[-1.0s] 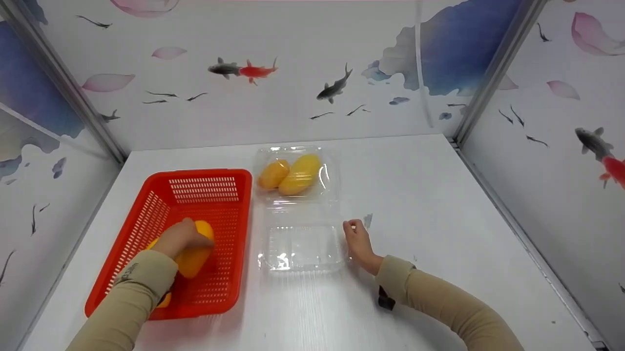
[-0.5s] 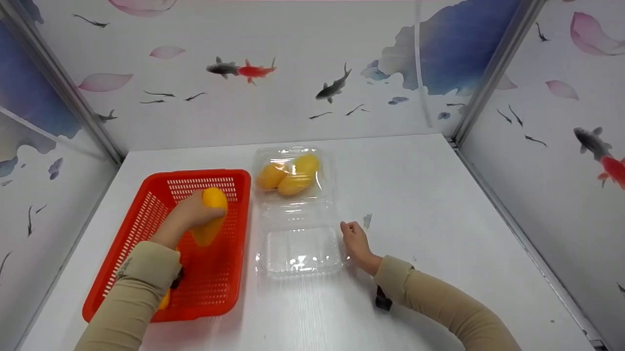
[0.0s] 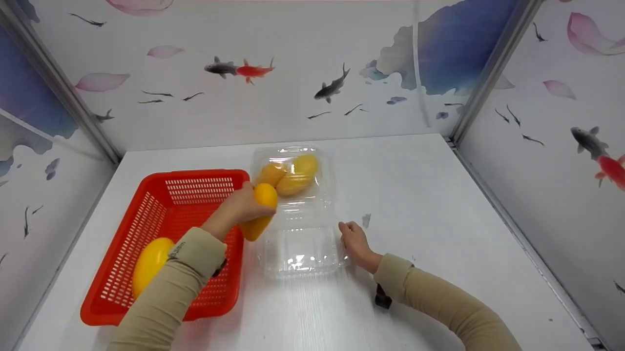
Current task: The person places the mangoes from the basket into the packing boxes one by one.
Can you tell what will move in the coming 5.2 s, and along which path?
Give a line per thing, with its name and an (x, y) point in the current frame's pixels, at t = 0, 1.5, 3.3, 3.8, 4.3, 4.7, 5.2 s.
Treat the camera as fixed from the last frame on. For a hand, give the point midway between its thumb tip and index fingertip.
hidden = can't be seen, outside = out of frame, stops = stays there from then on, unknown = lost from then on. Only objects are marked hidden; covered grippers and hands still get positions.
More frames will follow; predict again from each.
small orange-yellow mango: (259, 212) (317, 250) stops
large yellow mango: (152, 270) (152, 270) hidden hidden hidden (209, 210) (284, 207)
left hand: (272, 204) (330, 245) unknown

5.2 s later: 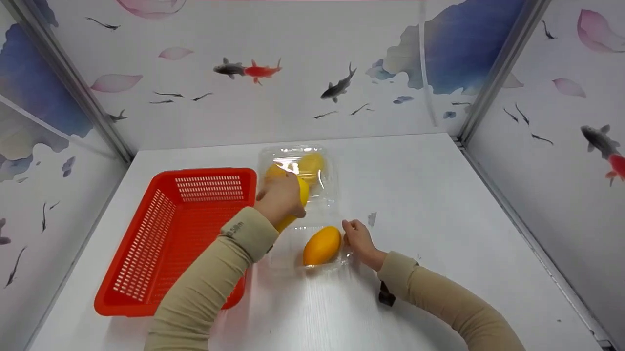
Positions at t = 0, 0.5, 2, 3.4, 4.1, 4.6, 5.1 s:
large yellow mango: (290, 204) (301, 226) (298, 236) (291, 238) stops
left hand: (300, 198) (311, 226) (309, 228) (265, 232) (253, 237) unknown
right hand: (348, 227) (348, 227) (347, 224) (345, 173) (352, 219) (354, 249) (349, 249)

